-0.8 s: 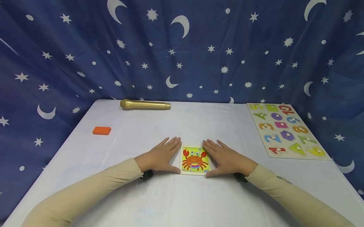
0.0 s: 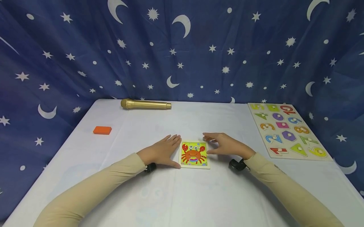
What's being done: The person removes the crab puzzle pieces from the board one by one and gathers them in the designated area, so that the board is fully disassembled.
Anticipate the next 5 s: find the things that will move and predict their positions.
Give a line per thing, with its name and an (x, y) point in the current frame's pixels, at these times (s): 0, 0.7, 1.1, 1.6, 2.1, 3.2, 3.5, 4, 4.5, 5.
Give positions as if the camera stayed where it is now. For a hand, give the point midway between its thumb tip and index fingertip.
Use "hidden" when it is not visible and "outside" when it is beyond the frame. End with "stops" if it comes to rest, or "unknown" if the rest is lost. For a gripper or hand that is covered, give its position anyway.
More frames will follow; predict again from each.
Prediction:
red claw puzzle piece: (186, 148) (186, 148) (186, 148) (186, 148) (186, 148) (186, 148) (186, 147) (186, 146) (190, 132) (188, 118)
right hand: (204, 145) (199, 144) (196, 145) (189, 145) (186, 144) (186, 144) (186, 145) (186, 146) (189, 133) (188, 117)

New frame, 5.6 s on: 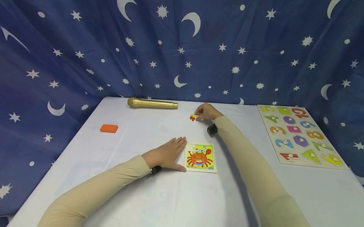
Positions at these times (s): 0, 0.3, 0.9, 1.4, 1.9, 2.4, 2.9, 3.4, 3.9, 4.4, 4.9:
crab eyes puzzle piece: (200, 149) (200, 149) (200, 149) (199, 148) (199, 148) (199, 148) (203, 136) (205, 118) (202, 118) stops
right hand: (195, 118) (196, 120) (197, 150) (197, 151) (197, 149) (200, 148) (205, 135) (207, 117) (204, 117) (205, 128) (207, 153)

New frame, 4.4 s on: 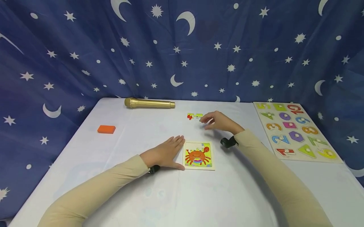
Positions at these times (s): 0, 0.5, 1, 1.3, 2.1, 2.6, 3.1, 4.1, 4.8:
red claw puzzle piece: (206, 149) (206, 149) (207, 148) (207, 149) (206, 148) (210, 139) (213, 117) (208, 117) (208, 117)
right hand: (202, 126) (204, 151) (204, 152) (204, 151) (206, 148) (210, 138) (213, 118) (203, 128) (191, 155)

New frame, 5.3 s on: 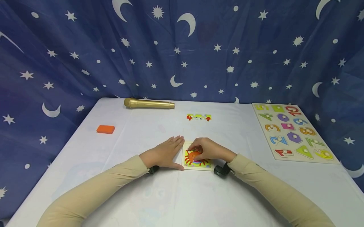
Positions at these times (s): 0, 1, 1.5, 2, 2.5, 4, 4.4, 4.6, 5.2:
crab side puzzle piece: (189, 154) (190, 153) (190, 154) (190, 153) (193, 129) (190, 124) stops
right hand: (190, 156) (188, 155) (189, 155) (189, 155) (194, 131) (198, 154) stops

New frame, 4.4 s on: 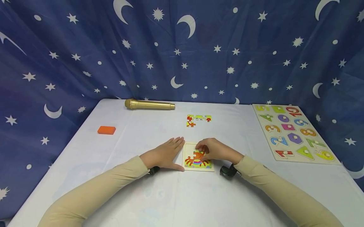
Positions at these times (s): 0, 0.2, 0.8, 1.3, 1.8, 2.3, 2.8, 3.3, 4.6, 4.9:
orange crab body puzzle piece: (198, 155) (198, 155) (199, 153) (202, 137) (200, 125) stops
crab side puzzle piece: (206, 156) (206, 156) (206, 156) (206, 156) (206, 156) (206, 156) (206, 156) (206, 156) (205, 155) (208, 145)
right hand: (197, 156) (197, 155) (197, 155) (202, 137) (201, 125) (201, 124) (201, 127) (205, 156) (205, 157) (208, 146)

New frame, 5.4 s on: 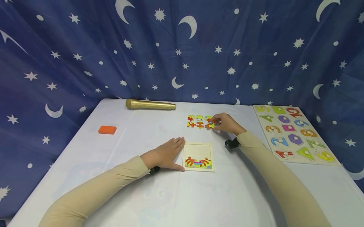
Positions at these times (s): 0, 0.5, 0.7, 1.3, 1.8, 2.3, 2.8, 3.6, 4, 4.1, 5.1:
crab legs puzzle piece: (189, 163) (189, 163) (189, 163) (189, 163) (189, 162) (190, 162) (191, 154) (190, 131) stops
right hand: (210, 127) (210, 125) (207, 131) (192, 161) (190, 164) (190, 163) (191, 155) (191, 132) (194, 138) (195, 147) (197, 165)

